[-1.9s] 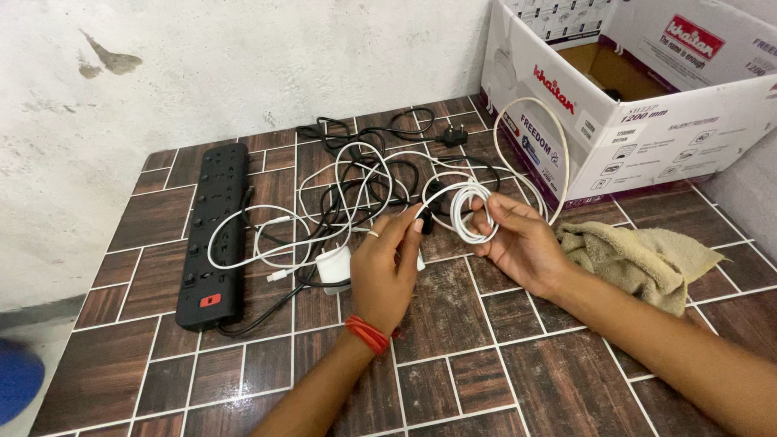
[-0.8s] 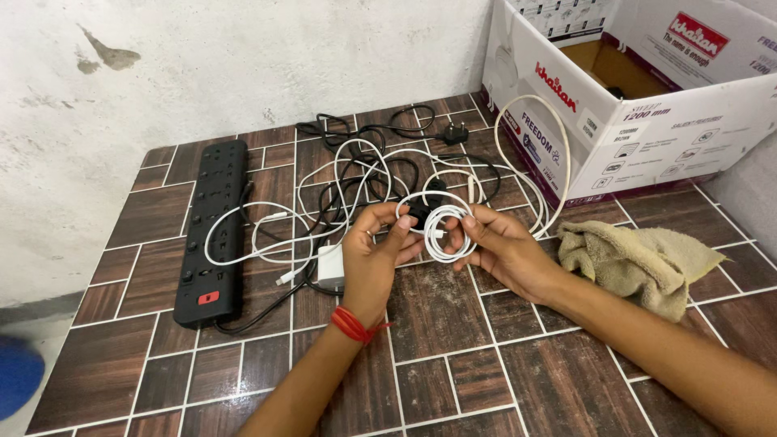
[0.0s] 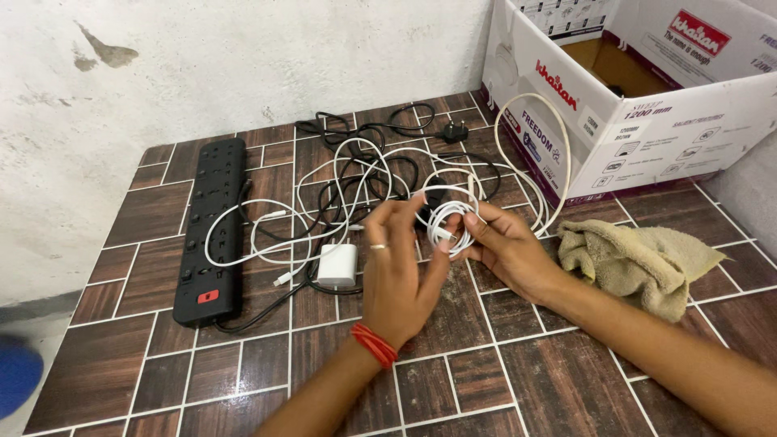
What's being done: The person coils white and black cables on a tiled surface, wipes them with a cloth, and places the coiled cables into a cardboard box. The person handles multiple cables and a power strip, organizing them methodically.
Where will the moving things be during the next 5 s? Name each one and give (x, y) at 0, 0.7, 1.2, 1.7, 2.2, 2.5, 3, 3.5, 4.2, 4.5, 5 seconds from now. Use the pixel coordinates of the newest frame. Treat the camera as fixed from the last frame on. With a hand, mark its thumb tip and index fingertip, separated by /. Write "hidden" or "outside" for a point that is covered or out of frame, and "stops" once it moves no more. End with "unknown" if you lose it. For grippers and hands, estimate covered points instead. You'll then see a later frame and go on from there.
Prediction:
thin white coiled cable: (452, 225) (445, 228) (443, 230) (447, 228) (445, 227) (447, 227) (443, 238) (443, 238) (447, 229) stops
left hand: (438, 242)/(418, 202) (460, 259)/(460, 245) (475, 291)/(485, 284) (431, 247)/(431, 234) (401, 219)/(388, 188) (396, 218)/(384, 201) (413, 230)/(429, 216) (417, 233)/(417, 213) (438, 234)/(416, 209) (440, 239)/(426, 201) (451, 247)/(431, 214)
right hand: (470, 218)/(451, 222) (461, 225)/(443, 229) (458, 229)/(444, 231) (460, 228)/(446, 217) (459, 222)/(444, 215) (463, 225)/(448, 218) (459, 234)/(441, 225) (459, 233)/(441, 223) (464, 225)/(450, 219) (460, 232)/(445, 220) (465, 227)/(451, 216)

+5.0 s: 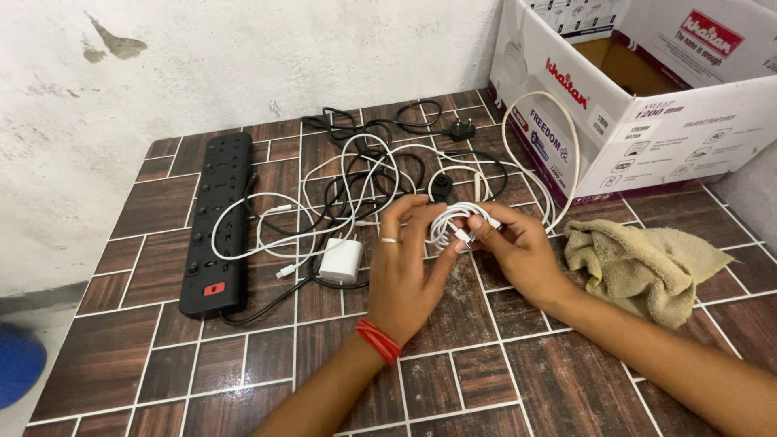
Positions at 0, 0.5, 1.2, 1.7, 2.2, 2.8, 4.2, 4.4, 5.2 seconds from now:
thin white coiled cable: (454, 226) (456, 226) (466, 222) (466, 218) (447, 236) (447, 242) (457, 236) stops
left hand: (459, 243)/(439, 210) (448, 252)/(464, 230) (454, 266)/(481, 249) (446, 232)/(449, 222) (446, 231)/(431, 196) (451, 231)/(441, 224) (451, 246)/(448, 210) (454, 246)/(450, 210) (453, 237)/(448, 207)
right hand: (473, 223)/(458, 213) (474, 224)/(458, 214) (481, 213)/(465, 219) (482, 215)/(465, 212) (462, 237)/(444, 224) (457, 245)/(462, 202) (478, 221)/(469, 207) (479, 218)/(467, 207) (466, 232)/(461, 202)

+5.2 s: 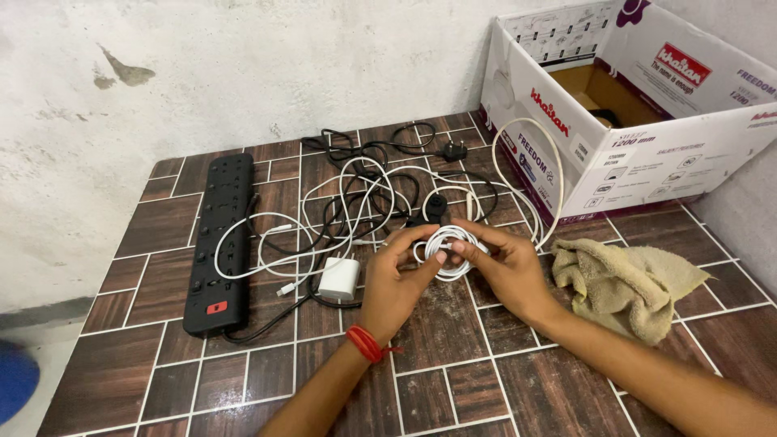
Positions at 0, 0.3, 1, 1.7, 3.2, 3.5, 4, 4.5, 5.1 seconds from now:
thin white coiled cable: (449, 252) (450, 252) (446, 247) (611, 55) (612, 62) (609, 63) (597, 76) (574, 97) (574, 97)
left hand: (444, 257)/(439, 228) (446, 261)/(439, 229) (431, 247)/(417, 226) (538, 86)/(542, 74) outside/(579, 48) (604, 9)/(580, 37) (608, 51)/(608, 72) (618, 29)/(595, 53) (509, 46)/(489, 39)
right hand: (456, 251)/(452, 222) (462, 247)/(456, 225) (455, 250)/(451, 229) (598, 87)/(589, 80) (597, 71)/(599, 90) (598, 70)/(598, 87) (606, 97)/(590, 97) (599, 78)/(584, 84) (526, 58)/(529, 40)

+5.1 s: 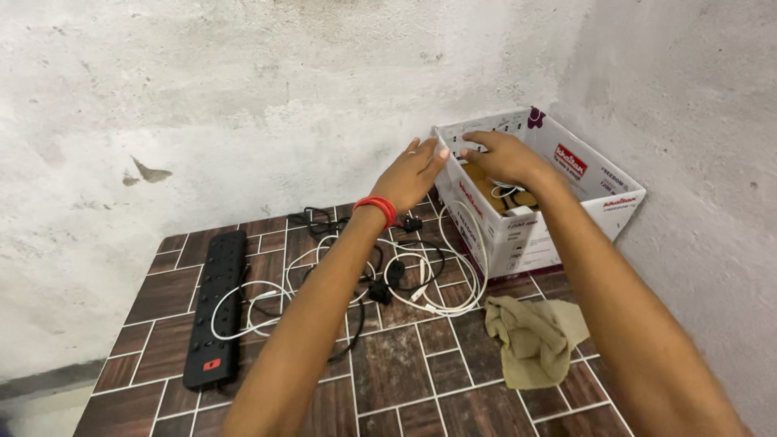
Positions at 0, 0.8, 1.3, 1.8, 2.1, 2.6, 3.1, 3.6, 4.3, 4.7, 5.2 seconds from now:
beige cloth: (535, 337) (535, 337) (535, 337) (535, 337) (535, 337) (535, 337) (535, 337) (535, 337) (558, 353) (499, 373) (452, 339)
thick off-white cable: (459, 273) (459, 273) (459, 273) (459, 273) (456, 266) (454, 269) (449, 270) (439, 283) (438, 291) (438, 291) (436, 283)
black power strip: (218, 307) (218, 307) (218, 307) (218, 307) (218, 307) (218, 307) (206, 323) stops
white charger with cable: (311, 339) (311, 339) (311, 339) (311, 339) (311, 339) (311, 339) (278, 359) stops
black cable with adapter: (387, 283) (387, 283) (387, 283) (377, 279) (370, 282) (358, 285) (312, 294) (336, 346) stops
left hand: (444, 153)/(433, 141) (404, 281)/(403, 254) (402, 307)/(403, 288) (375, 305)/(368, 282) (367, 305)/(356, 279) (362, 300)/(352, 288) (331, 302)/(309, 276) (375, 317)/(380, 296) (381, 303)/(372, 292) (386, 305)/(375, 294) (375, 304)/(372, 299)
right hand: (462, 155)/(465, 138) (425, 273)/(426, 260) (429, 309)/(432, 299) (427, 322)/(424, 297) (434, 311)/(438, 300) (467, 284)/(464, 283) (499, 280)/(491, 276) (446, 317)/(436, 320) (526, 319)/(536, 303) (488, 337)/(488, 321) (465, 304)/(456, 291)

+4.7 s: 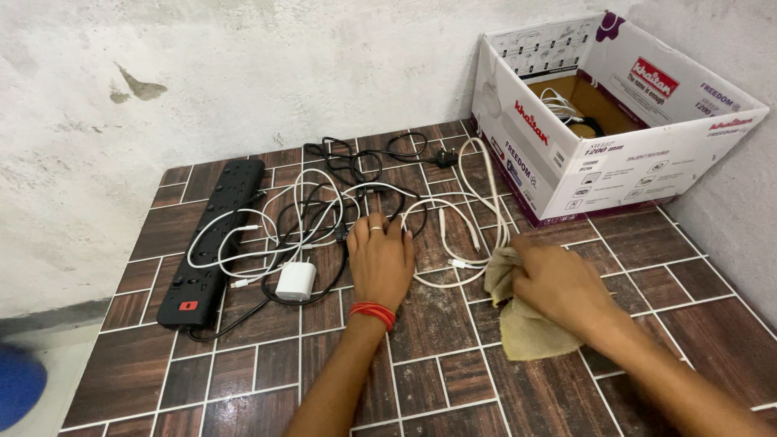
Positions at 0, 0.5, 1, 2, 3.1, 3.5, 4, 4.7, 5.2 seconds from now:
beige cloth: (532, 308) (480, 272) (492, 284) (586, 232) (475, 293) (473, 290) (460, 285) (466, 281) (451, 280)
thick off-white cable: (469, 221) (470, 209) (496, 213) (473, 223) (492, 217) (492, 216) (490, 214) stops
left hand: (409, 233)/(397, 222) (400, 227)/(396, 223) (476, 290)/(476, 278) (400, 232)/(391, 195) (457, 270)/(446, 211) (455, 259)/(454, 251) (452, 255)/(448, 251) (455, 252)/(449, 253) (444, 262)/(442, 263)
right hand: (521, 272)/(521, 257) (499, 234)/(487, 223) (495, 226)/(476, 236) (629, 225)/(678, 175) (477, 266)/(456, 234) (473, 265)/(469, 233) (479, 272)/(465, 237) (489, 259)/(473, 226) (473, 264)/(460, 227)

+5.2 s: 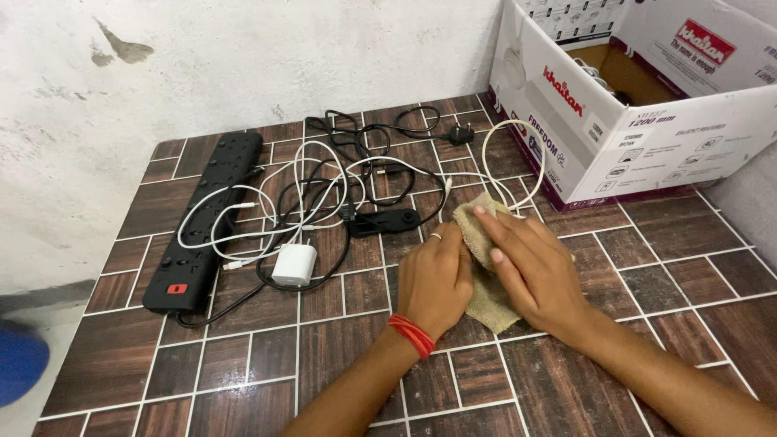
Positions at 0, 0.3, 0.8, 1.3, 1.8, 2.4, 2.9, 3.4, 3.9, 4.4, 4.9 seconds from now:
beige cloth: (490, 265) (492, 269) (495, 265) (494, 262) (498, 253) (498, 241) (494, 243) (468, 250) (486, 235) (487, 235) (481, 248)
thick off-white cable: (512, 189) (513, 190) (511, 191) (511, 192) (513, 191) (503, 195) (494, 202) (481, 208) (482, 220) (469, 228) (457, 242)
left hand: (461, 246)/(459, 248) (465, 249)/(462, 246) (472, 235)/(463, 243) (467, 238)/(462, 247) (468, 235)/(464, 236) (454, 260)/(441, 223) (405, 273)/(411, 264) (429, 274)/(422, 239) (412, 274)/(426, 259) (416, 259)/(434, 225) (417, 280)/(430, 264)
right hand: (495, 249)/(482, 207) (484, 258)/(474, 214) (481, 246)/(481, 211) (484, 251)/(482, 212) (502, 229)/(492, 210) (503, 232)/(496, 207) (491, 235)/(497, 209) (466, 261)/(458, 235) (491, 225)/(493, 209) (485, 242)/(490, 214) (476, 250)/(470, 227)

